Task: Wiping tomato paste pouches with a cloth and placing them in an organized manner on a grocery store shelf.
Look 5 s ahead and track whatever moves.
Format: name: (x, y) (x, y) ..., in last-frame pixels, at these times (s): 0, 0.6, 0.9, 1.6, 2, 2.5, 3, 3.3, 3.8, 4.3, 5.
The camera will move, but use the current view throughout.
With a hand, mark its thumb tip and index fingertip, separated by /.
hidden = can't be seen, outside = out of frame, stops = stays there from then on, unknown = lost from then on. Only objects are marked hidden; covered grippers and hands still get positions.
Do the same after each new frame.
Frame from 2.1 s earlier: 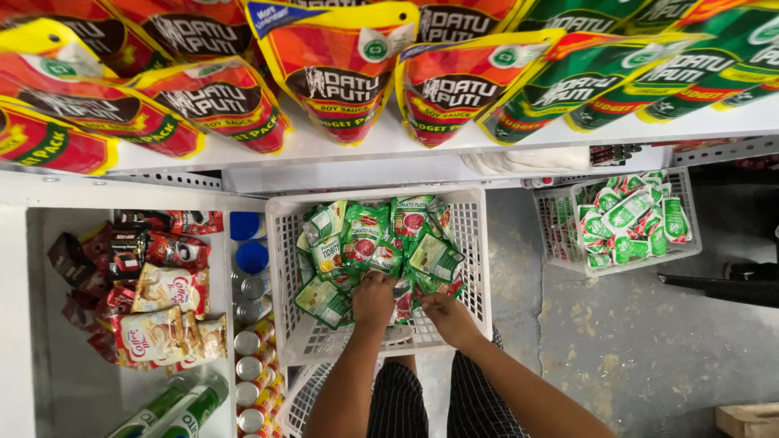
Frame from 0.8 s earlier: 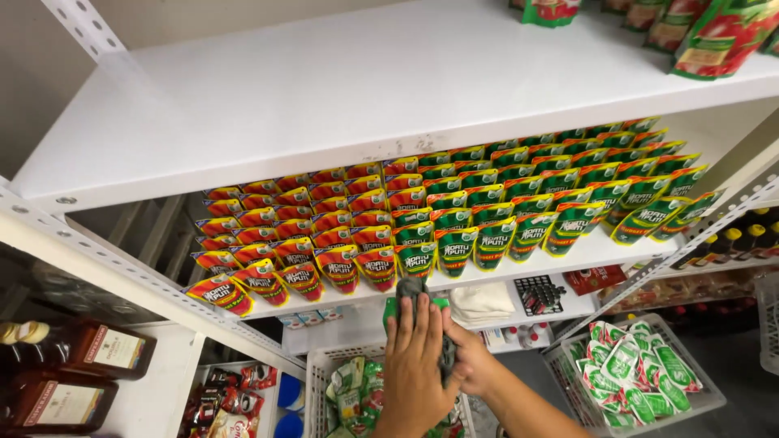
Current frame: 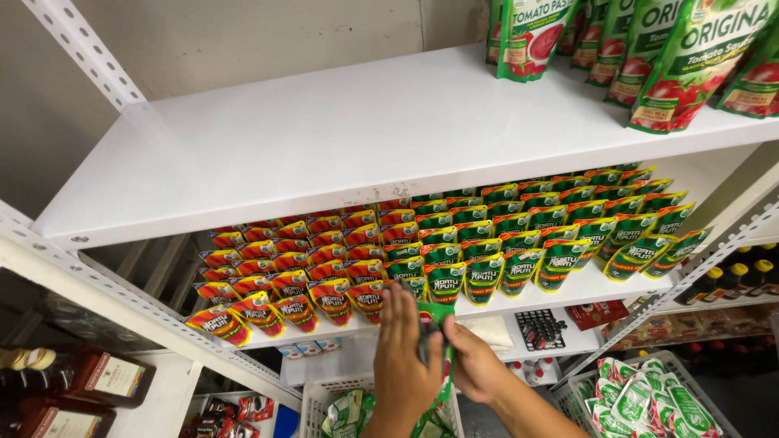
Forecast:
dark gray cloth: (426, 341) (416, 334) (420, 317) (406, 352) (394, 343) (430, 323) (424, 326) (405, 352) (386, 344) (370, 344) (382, 358)
green tomato paste pouch: (436, 341) (441, 305) (444, 302) (427, 299) (439, 317) (448, 317) (446, 310) (461, 291) (410, 305) (408, 310) (417, 300)
left hand: (443, 335)/(411, 292) (430, 346)/(401, 320) (449, 350)/(428, 314) (424, 338)/(400, 322) (410, 341)/(385, 315) (446, 319)/(422, 280) (444, 347)/(427, 312) (407, 345)/(401, 326) (412, 328)/(406, 323) (387, 328)/(393, 329) (379, 321)/(388, 310)
right hand: (455, 313)/(413, 317) (482, 284)/(448, 263) (484, 278)/(448, 258) (475, 291)/(457, 263) (486, 279)/(436, 269) (482, 286)/(431, 270) (494, 277)/(440, 260) (526, 263)/(477, 234) (466, 282)/(432, 248) (439, 321)/(420, 318) (445, 314)/(429, 306)

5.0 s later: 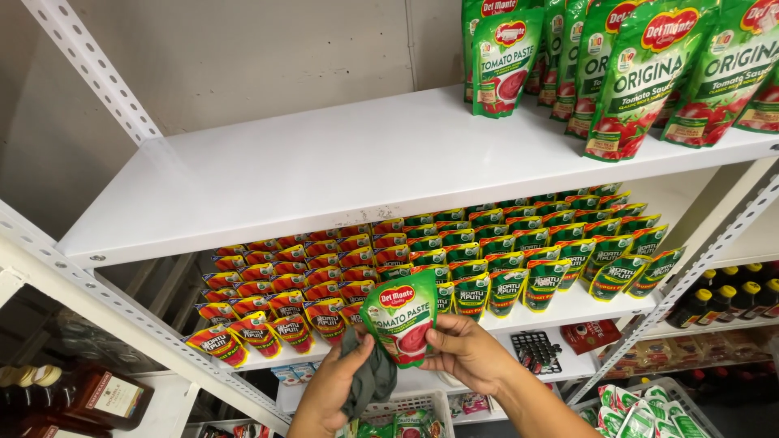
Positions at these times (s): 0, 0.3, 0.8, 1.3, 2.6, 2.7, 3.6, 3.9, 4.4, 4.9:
dark gray cloth: (370, 375) (368, 376) (377, 382) (379, 335) (445, 138) (450, 88) (482, 116) (485, 103) (490, 99) (491, 99)
green tomato paste pouch: (403, 319) (403, 318) (407, 320) (428, 347) (508, 157) (510, 108) (509, 91) (507, 82) (508, 75) (509, 74)
left hand: (367, 338)/(376, 328) (366, 338)/(376, 333) (375, 342)/(376, 342) (406, 324)/(401, 311) (494, 108)/(477, 125) (503, 58)/(483, 89) (506, 138)/(478, 132) (501, 123)/(471, 119) (501, 117)/(476, 116) (498, 118)/(478, 119)
right hand: (429, 331)/(415, 324) (429, 327)/(416, 318) (427, 328)/(413, 327) (432, 318)/(425, 325) (567, 103)/(526, 113) (566, 92)/(539, 77) (516, 135)/(510, 114) (512, 118)/(503, 103) (512, 113)/(508, 99) (509, 114)/(498, 104)

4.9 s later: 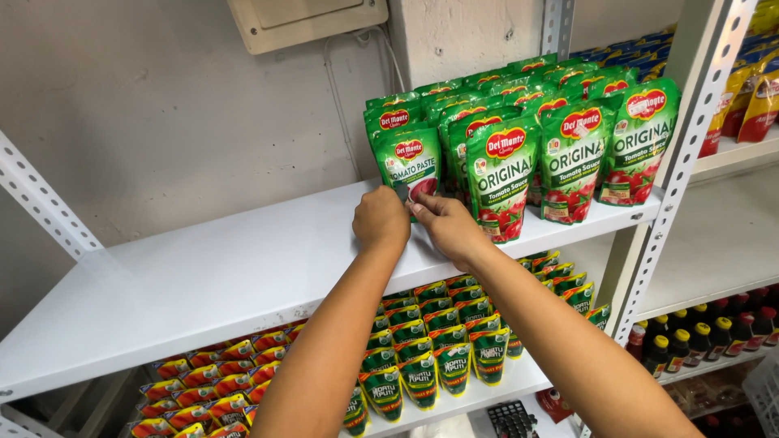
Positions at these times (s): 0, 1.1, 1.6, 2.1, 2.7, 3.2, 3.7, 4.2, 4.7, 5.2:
dark gray cloth: (400, 192) outside outside outside outside outside outside outside outside outside
green tomato paste pouch: (411, 172) (407, 193) stops
green tomato paste pouch: hidden hidden outside outside outside outside outside outside outside (390, 427)
left hand: (409, 208)/(393, 210) outside outside outside outside outside outside outside outside outside
right hand: (413, 207)/(408, 196) outside outside outside outside outside outside outside outside (406, 391)/(391, 397)

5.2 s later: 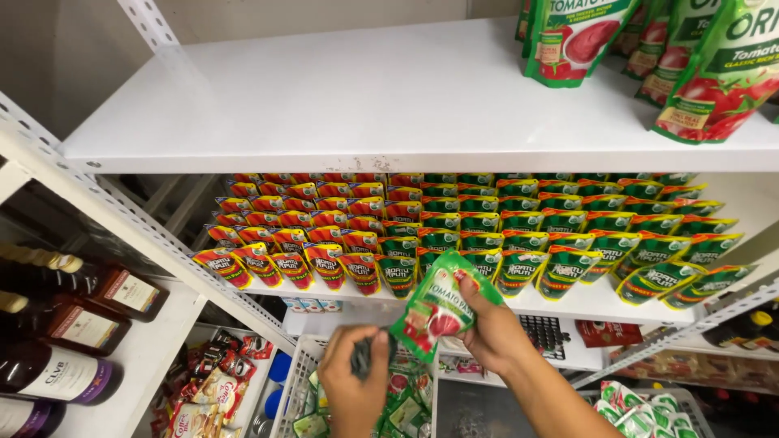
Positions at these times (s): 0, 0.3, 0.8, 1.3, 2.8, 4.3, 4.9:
dark gray cloth: (365, 356) (380, 364) (371, 369) (370, 384) (383, 337) (417, 344) (494, 285)
green tomato paste pouch: (443, 305) (436, 293) (427, 309) (416, 308) (430, 358) (453, 317) (438, 325)
left hand: (382, 335)/(375, 330) (399, 343)/(390, 329) (397, 364)/(375, 337) (399, 358)/(384, 366) (419, 330)/(409, 329) (450, 331)/(434, 316) (530, 378)/(516, 313)
right hand: (469, 279)/(450, 279) (471, 271)/(447, 270) (466, 282)/(436, 282) (459, 277)/(431, 276) (425, 345)/(424, 333) (490, 323)/(464, 278) (497, 307)/(452, 278)

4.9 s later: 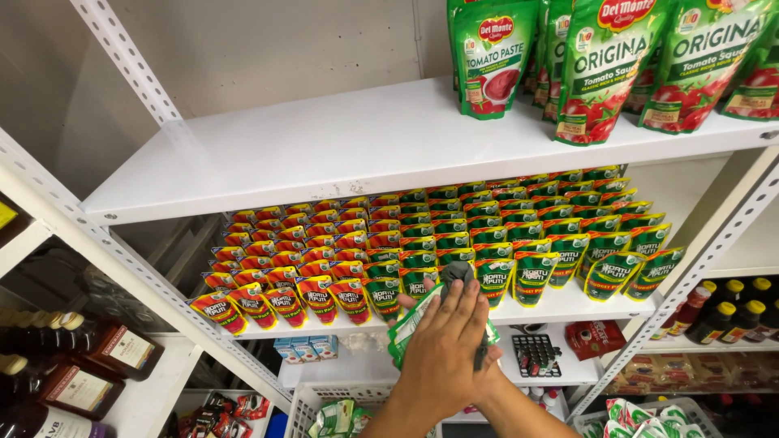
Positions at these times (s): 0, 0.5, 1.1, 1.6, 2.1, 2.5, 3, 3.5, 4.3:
dark gray cloth: (460, 277) (433, 360) (394, 348) (378, 306) (382, 137) (424, 87) (463, 117) (477, 100) (446, 119)
green tomato paste pouch: (420, 326) (463, 309) (436, 316) (436, 305) (455, 144) (474, 100) (483, 90) (496, 72) (496, 99)
left hand: (501, 353)/(482, 299) (448, 354)/(426, 316) (417, 331)/(403, 353) (402, 286)/(385, 317) (416, 106)/(409, 133) (453, 74)/(438, 87) (481, 134)/(458, 128) (489, 116)/(469, 109) (458, 130)/(439, 113)
right hand: (468, 301)/(428, 282) (493, 290)/(455, 274) (451, 277)/(435, 277) (464, 263)/(442, 285) (483, 184)/(489, 164) (493, 125)/(505, 111) (478, 158)/(487, 125) (486, 127)/(499, 106) (513, 152)/(510, 125)

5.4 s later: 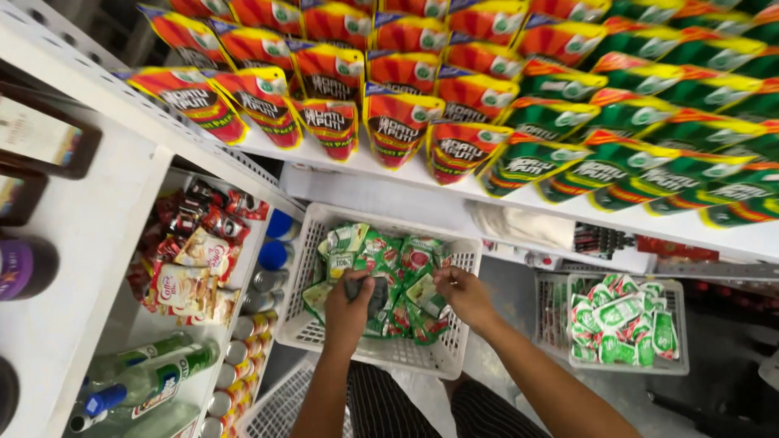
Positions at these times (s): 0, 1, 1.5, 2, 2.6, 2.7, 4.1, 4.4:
dark gray cloth: (370, 293) (412, 321) (433, 334) (495, 355) (536, 340) (618, 377) (602, 331) (520, 303)
green tomato paste pouch: (420, 255) (424, 254) (451, 309) (539, 361) (579, 359) (588, 341) (649, 296) (641, 269)
left hand: (370, 279)/(366, 274) (424, 261)/(409, 255) (452, 331)/(444, 322) (526, 355)/(513, 326) (588, 329)/(559, 312) (682, 388)/(620, 317) (617, 313)/(613, 252) (554, 286)/(562, 262)
right hand: (438, 280)/(435, 280) (442, 299)/(439, 299) (472, 292)/(457, 288) (552, 314)/(526, 315) (676, 338)/(599, 296) (696, 327)/(617, 279) outside/(726, 234) outside/(763, 214)

